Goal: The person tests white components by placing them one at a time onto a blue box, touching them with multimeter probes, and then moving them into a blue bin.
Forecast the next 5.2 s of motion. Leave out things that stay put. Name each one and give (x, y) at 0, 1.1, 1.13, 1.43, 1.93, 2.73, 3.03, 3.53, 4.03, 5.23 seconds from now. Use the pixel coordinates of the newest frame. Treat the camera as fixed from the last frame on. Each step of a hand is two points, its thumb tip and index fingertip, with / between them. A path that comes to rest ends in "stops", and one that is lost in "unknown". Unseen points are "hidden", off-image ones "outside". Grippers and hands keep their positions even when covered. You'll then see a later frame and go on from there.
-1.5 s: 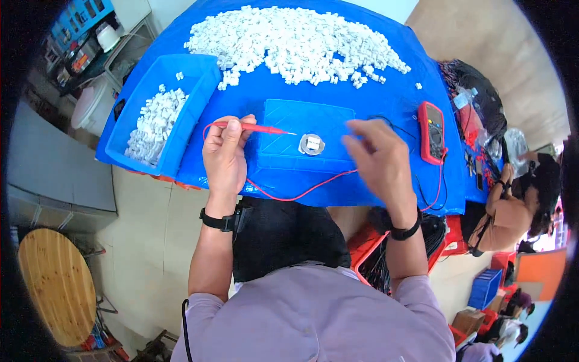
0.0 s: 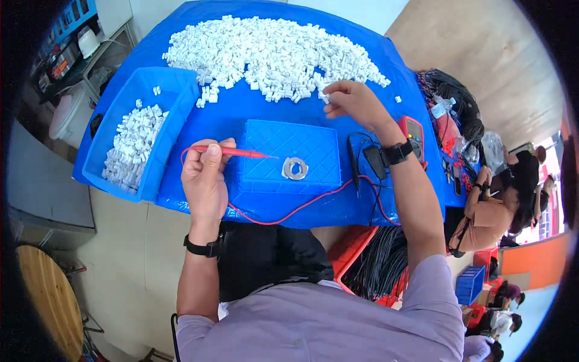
black multimeter probe: (354, 163) (354, 163) (354, 163) (354, 163) (354, 163) (372, 148) (348, 161) (342, 163) (341, 163) (342, 170)
small white component: (325, 96) (292, 167) (292, 167) (291, 168) (291, 168) (297, 168) stops
right hand: (326, 98)/(320, 98) (306, 171)/(301, 164) (306, 172)/(301, 165) (306, 173)/(300, 168) (305, 188)/(292, 173) (374, 146)/(370, 138) (351, 161)/(350, 157) (343, 164)/(341, 158) (338, 165)/(338, 162) (343, 170)/(343, 165)

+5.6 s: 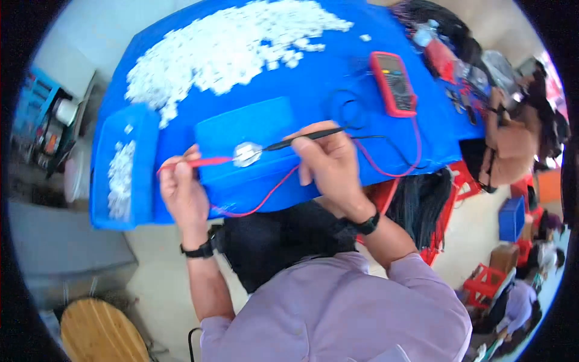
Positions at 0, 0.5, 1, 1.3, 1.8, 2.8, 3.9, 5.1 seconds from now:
red multimeter probe: (197, 163) (191, 165) (190, 169) (189, 171) (189, 171) (182, 161) (196, 158) (196, 163)
black multimeter probe: (302, 138) (317, 132) hidden hidden hidden (319, 151) (321, 131) (295, 133)
left hand: (181, 164)/(181, 160) (172, 169)/(174, 161) (167, 172)/(171, 164) (168, 174)/(171, 165) (168, 173)/(172, 164) (159, 169)/(166, 159) (172, 163)/(178, 156) (176, 167)/(180, 161)
right hand: (298, 143)/(299, 137) (310, 131)/(308, 136) (375, 90)/(378, 88) (377, 88)/(381, 85) (373, 84)/(376, 88) (316, 132)/(314, 141) (330, 121)/(324, 121) (301, 131)/(301, 126)

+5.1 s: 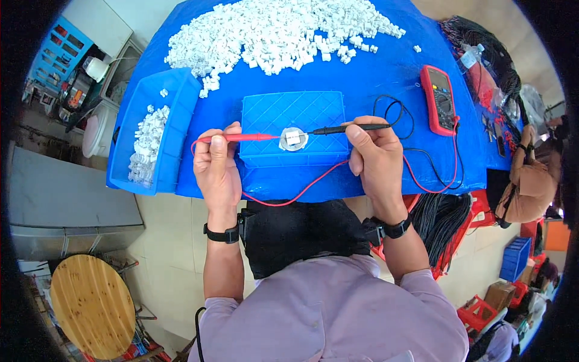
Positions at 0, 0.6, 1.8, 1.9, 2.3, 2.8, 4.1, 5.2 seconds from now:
red multimeter probe: (238, 138) (239, 140) (238, 143) (239, 142) (237, 140) (239, 138) (239, 143) (224, 126)
black multimeter probe: (349, 129) (349, 132) (351, 137) (352, 136) (353, 142) (352, 143) (349, 134) hidden
left hand: (216, 138)/(221, 133) (224, 140)/(222, 135) (226, 142)/(223, 137) (225, 142)/(223, 137) (220, 139)/(222, 136) (222, 138)/(224, 135) (225, 142)/(225, 137) (209, 127)/(213, 125)
right hand: (352, 128)/(352, 123) (351, 131)/(351, 128) (353, 136)/(353, 133) (352, 136)/(354, 133) (357, 141)/(358, 138) (354, 143)/(354, 140) (352, 132)/(353, 130) (301, 145)/(296, 131)

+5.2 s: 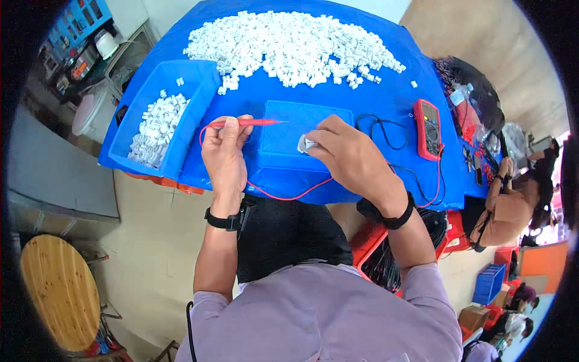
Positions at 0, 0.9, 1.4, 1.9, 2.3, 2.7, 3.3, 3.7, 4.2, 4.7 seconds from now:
small white component: hidden hidden (336, 93) (345, 98) (354, 102) (352, 91) (313, 144) stops
right hand: (319, 151)/(317, 137) (321, 83)/(321, 78) (340, 96)/(337, 92) (345, 100)/(342, 92) (359, 99)/(355, 95) (355, 101)/(352, 91) (323, 149)/(317, 140) (323, 153)/(317, 142) (318, 165)/(313, 146) (369, 146)/(373, 136)

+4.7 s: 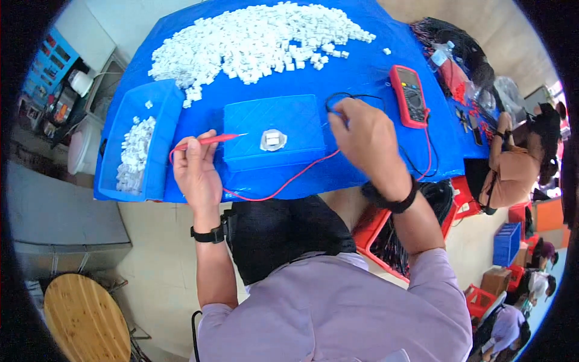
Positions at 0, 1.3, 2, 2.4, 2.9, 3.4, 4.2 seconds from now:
red multimeter probe: (208, 140) (218, 140) (221, 141) (222, 141) (216, 144) stops
black multimeter probe: (340, 119) (323, 126) (322, 128) (321, 128) (324, 130) stops
left hand: (188, 144)/(193, 139) (201, 140)/(203, 133) (215, 140)/(209, 134) (218, 141)/(212, 134) (208, 142)/(208, 137) (216, 144)/(212, 137) (210, 142)/(208, 137)
right hand: (334, 126)/(336, 114) (321, 129)/(323, 123) (317, 130)/(321, 123) (316, 130)/(320, 124) (321, 130)/(325, 125) (318, 135)/(321, 129) (317, 137)/(322, 130)

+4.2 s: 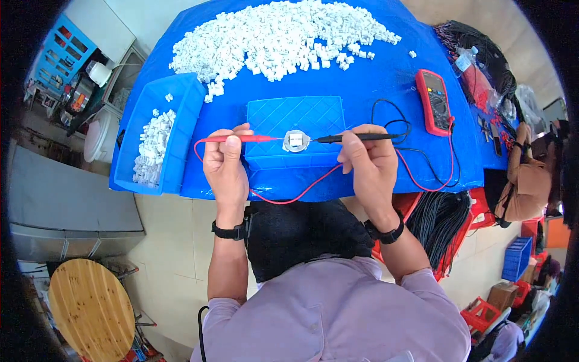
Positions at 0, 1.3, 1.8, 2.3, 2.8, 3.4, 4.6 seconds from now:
black multimeter probe: (355, 138) (356, 139) (353, 135) (352, 135) (364, 122) hidden (363, 135)
right hand: (346, 140)/(351, 133) (348, 141)/(352, 135) (345, 137)/(349, 131) (344, 136)/(347, 131) (368, 120)/(370, 110) (307, 140)/(308, 138) (329, 68)/(325, 63)

